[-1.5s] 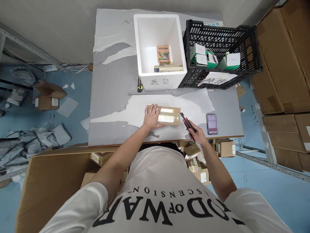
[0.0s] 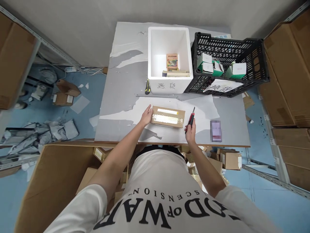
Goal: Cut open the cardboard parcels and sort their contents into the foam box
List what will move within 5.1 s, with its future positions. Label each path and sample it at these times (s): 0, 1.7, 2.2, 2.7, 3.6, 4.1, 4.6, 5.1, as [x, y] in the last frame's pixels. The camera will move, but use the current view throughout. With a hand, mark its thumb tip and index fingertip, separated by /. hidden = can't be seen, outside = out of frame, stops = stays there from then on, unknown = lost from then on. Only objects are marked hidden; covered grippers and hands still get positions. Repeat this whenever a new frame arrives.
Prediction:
red and black utility knife: [191, 120] [179, 101] [181, 134] [179, 132] [185, 112] [191, 122] [188, 124] [188, 125]
left hand: [153, 109]/[151, 105] [157, 135]/[155, 133] [158, 103]/[157, 98] [158, 104]/[158, 102] [151, 123]/[149, 126] [166, 129]/[162, 110] [167, 130]/[165, 110] [167, 130]/[165, 110]
right hand: [189, 125]/[194, 118] [181, 104]/[185, 98] [181, 137]/[183, 132] [179, 135]/[179, 131] [185, 114]/[185, 109] [191, 126]/[195, 118] [190, 129]/[192, 121] [190, 130]/[192, 122]

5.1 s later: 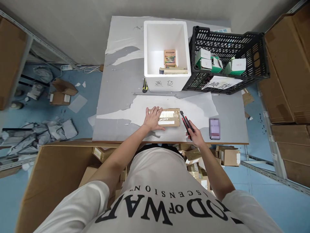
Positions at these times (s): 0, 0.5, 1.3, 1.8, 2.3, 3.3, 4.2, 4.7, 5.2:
red and black utility knife: [186, 124] [188, 125] [193, 134] [192, 125] [190, 125] [189, 129] stops
right hand: [188, 129]/[190, 121] [190, 130]/[189, 122] [195, 138]/[196, 131] [189, 131]/[191, 125] [187, 132]/[189, 124] [201, 125]/[209, 120] [168, 118]/[165, 109] [168, 103]/[170, 102] [171, 112]/[167, 106]

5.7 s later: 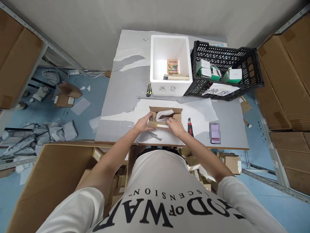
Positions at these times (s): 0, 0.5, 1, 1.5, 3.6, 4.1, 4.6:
pink illustrated booklet: hidden hidden hidden [166, 120] [162, 121] [169, 120] [160, 110]
white translucent wrapping sheet: [164, 115] [164, 115] [164, 115] [164, 115] [164, 120] [172, 125] [163, 123]
left hand: [154, 130]/[153, 113] [151, 128]/[153, 114] [161, 129]/[159, 128] [163, 132]/[157, 116] [161, 134]/[151, 114] [162, 127]/[151, 113] [159, 120]/[158, 115]
right hand: [168, 128]/[167, 124] [169, 139]/[165, 130] [174, 126]/[172, 126] [174, 130]/[180, 116] [166, 119]/[166, 118] [175, 121]/[177, 116] [169, 128]/[170, 116]

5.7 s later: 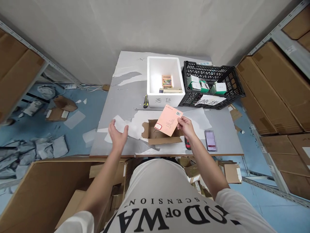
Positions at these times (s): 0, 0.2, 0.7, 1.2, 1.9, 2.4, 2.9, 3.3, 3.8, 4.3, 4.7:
pink illustrated booklet: [169, 120] [168, 118] [164, 122] [166, 122] [164, 127] [168, 125] [169, 126] [171, 130] [169, 128] [161, 123] [166, 123]
white translucent wrapping sheet: [124, 128] [118, 141] stops
left hand: [129, 127]/[116, 120] [161, 136]/[159, 131] [162, 136]/[161, 138] [151, 130]/[155, 131] [154, 121]/[153, 117] [161, 125]/[160, 120] [162, 139]/[163, 137] [162, 141]/[163, 137] [162, 141]/[157, 132] [158, 134]/[157, 131] [162, 138]/[162, 136]
right hand: [178, 118]/[179, 122] [177, 116]/[178, 119] [175, 117]/[174, 116] [175, 116]/[175, 115] [175, 136]/[175, 131] [175, 138]/[175, 134] [183, 126]/[181, 118] [179, 122]/[175, 120] [178, 118]/[176, 117] [172, 113]/[171, 112] [167, 112]/[165, 112]

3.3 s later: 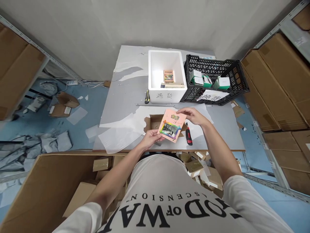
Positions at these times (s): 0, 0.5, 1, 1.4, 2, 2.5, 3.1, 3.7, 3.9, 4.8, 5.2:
pink illustrated booklet: [172, 125] [171, 123] [163, 117] [168, 118] [170, 123] [169, 122] [171, 97] [171, 82] [169, 84] [171, 83] [171, 83]
left hand: [163, 135]/[164, 132] [163, 135]/[158, 127] [159, 128]/[159, 126] [163, 132]/[163, 131] [168, 138]/[168, 137] [166, 134]/[167, 135] [161, 121]/[166, 127] [148, 133]/[149, 133] [143, 136]/[143, 135] unknown
right hand: [180, 116]/[177, 114] [180, 112]/[178, 112] [174, 107]/[172, 106] [169, 106]/[167, 106] [168, 111]/[168, 110] [168, 109]/[168, 108] [176, 86]/[175, 88] [177, 78]/[179, 77] [174, 80]/[175, 79] [172, 140]/[173, 135] [169, 139]/[170, 132]

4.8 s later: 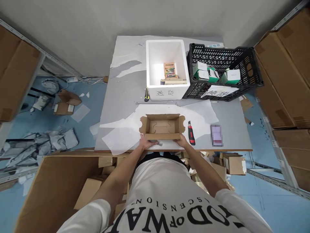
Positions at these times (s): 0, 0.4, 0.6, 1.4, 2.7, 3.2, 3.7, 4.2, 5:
small taped cardboard parcel: [163, 126] [161, 123] [164, 120] [167, 129] stops
red and black utility knife: [191, 133] [191, 133] [191, 133] [191, 133] [193, 121] [163, 127] [167, 128] [192, 132] [196, 128]
right hand: [173, 140]/[174, 135] [170, 140]/[172, 132] [175, 140]/[179, 128] [184, 128]/[183, 125] [192, 129]/[194, 120] [169, 129]/[158, 125] [175, 131]/[162, 127] [204, 134]/[187, 131] [198, 136]/[197, 127]

